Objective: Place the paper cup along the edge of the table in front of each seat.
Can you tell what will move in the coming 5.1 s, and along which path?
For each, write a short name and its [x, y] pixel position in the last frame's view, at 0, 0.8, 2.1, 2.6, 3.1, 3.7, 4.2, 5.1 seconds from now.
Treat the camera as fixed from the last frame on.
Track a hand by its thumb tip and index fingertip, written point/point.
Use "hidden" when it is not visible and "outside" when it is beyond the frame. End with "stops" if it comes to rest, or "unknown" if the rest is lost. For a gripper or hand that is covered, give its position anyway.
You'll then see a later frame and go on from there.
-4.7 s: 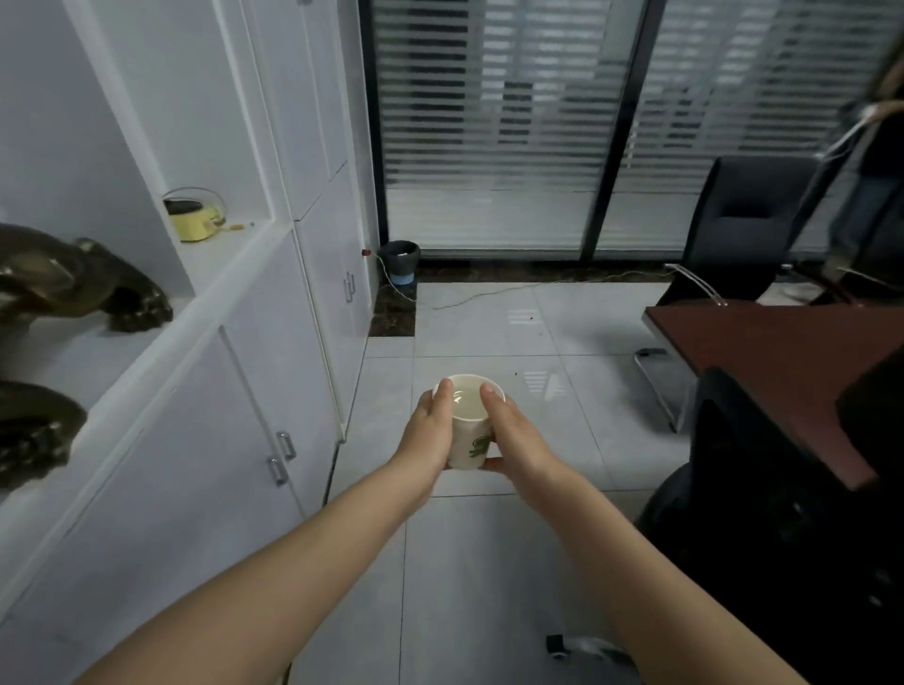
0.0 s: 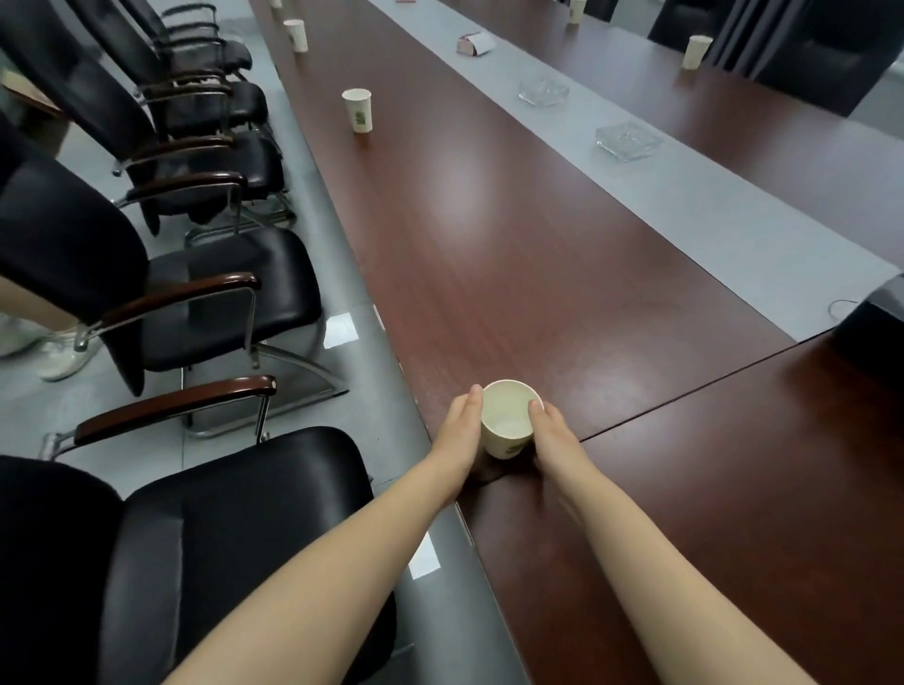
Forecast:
white paper cup: [507, 418] [352, 650] hidden hidden hidden hidden hidden hidden
left hand: [477, 385]/[486, 392] outside outside outside outside outside outside outside
right hand: [533, 397]/[543, 402] [16, 560]/[64, 556] outside outside outside outside outside outside

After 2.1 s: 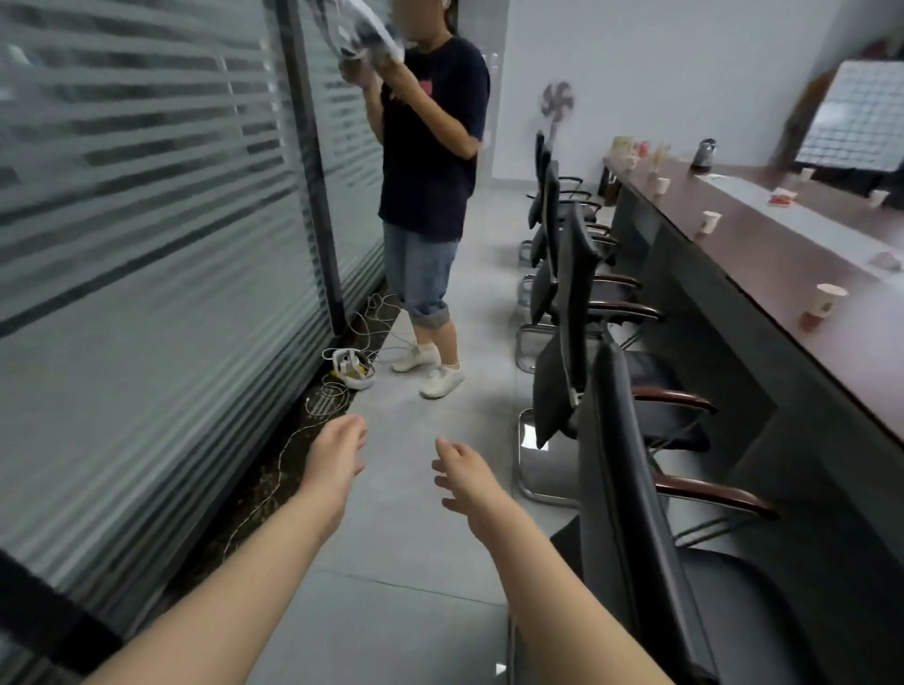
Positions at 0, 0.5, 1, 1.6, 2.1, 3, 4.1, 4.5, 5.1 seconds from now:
left hand: [359, 419]/[364, 415] [429, 320]/[434, 319] [450, 263]/[454, 265] [482, 218]/[483, 222] [478, 192]/[479, 196] [477, 152]/[476, 155] [476, 130]/[477, 133] [480, 125]/[480, 125] [489, 122]/[490, 123]
right hand: [439, 440]/[432, 453] [471, 339]/[472, 354] [490, 273]/[494, 286] [515, 223]/[517, 233] [507, 194]/[510, 202] [500, 154]/[506, 159] [496, 136]/[497, 143] [501, 127]/[501, 132] [505, 123]/[505, 128]

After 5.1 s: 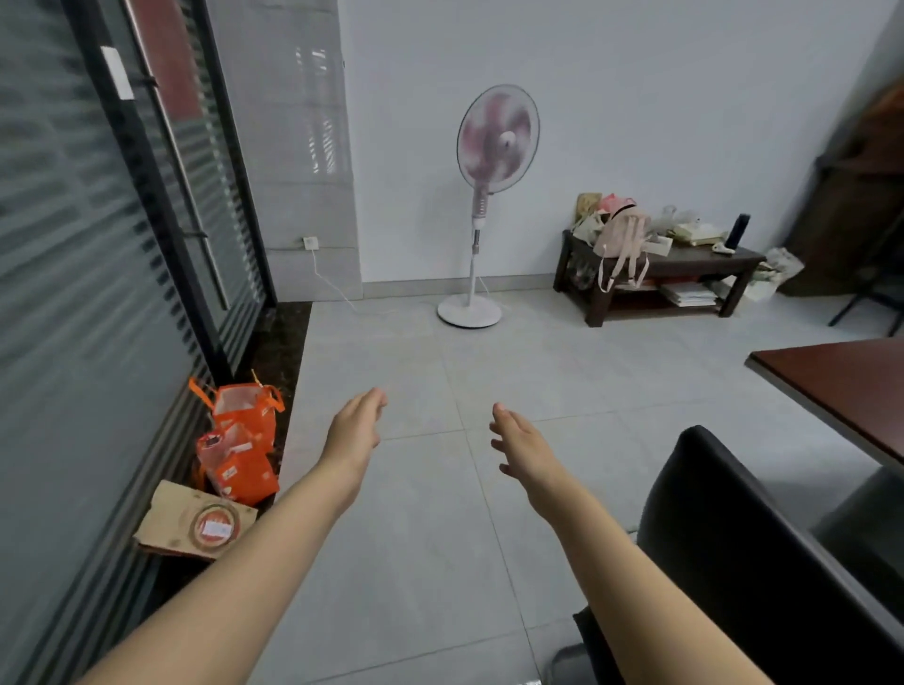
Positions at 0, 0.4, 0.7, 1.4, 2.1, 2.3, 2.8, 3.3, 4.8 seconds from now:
left hand: [381, 392]/[392, 400] [434, 292]/[442, 297] [475, 246]/[483, 251] [565, 215]/[571, 221] [693, 212]/[699, 221] [727, 214]/[733, 224] [820, 225]/[825, 235] outside outside
right hand: [498, 405]/[490, 408] [506, 308]/[499, 319] [538, 259]/[535, 273] [606, 228]/[603, 242] [723, 228]/[720, 240] [758, 226]/[755, 239] [846, 235]/[842, 248] outside outside

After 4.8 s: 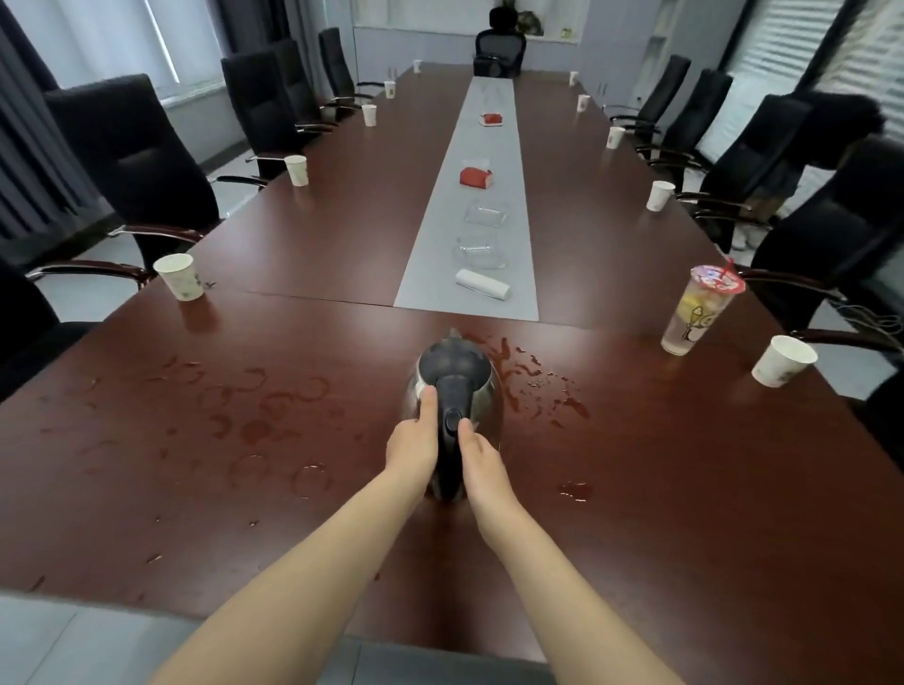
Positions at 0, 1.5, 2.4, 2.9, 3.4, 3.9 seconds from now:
steel kettle with black handle: [453, 403] [460, 423] [480, 318] [468, 302] stops
left hand: [427, 380]/[443, 434] [482, 395]/[487, 435] [495, 277]/[511, 311] [483, 266]/[504, 293] [495, 264]/[523, 290] [495, 263]/[523, 288]
right hand: [457, 421]/[439, 432] [510, 414]/[481, 457] [521, 278]/[525, 315] [504, 264]/[517, 294] [509, 259]/[526, 292] [508, 258]/[511, 285]

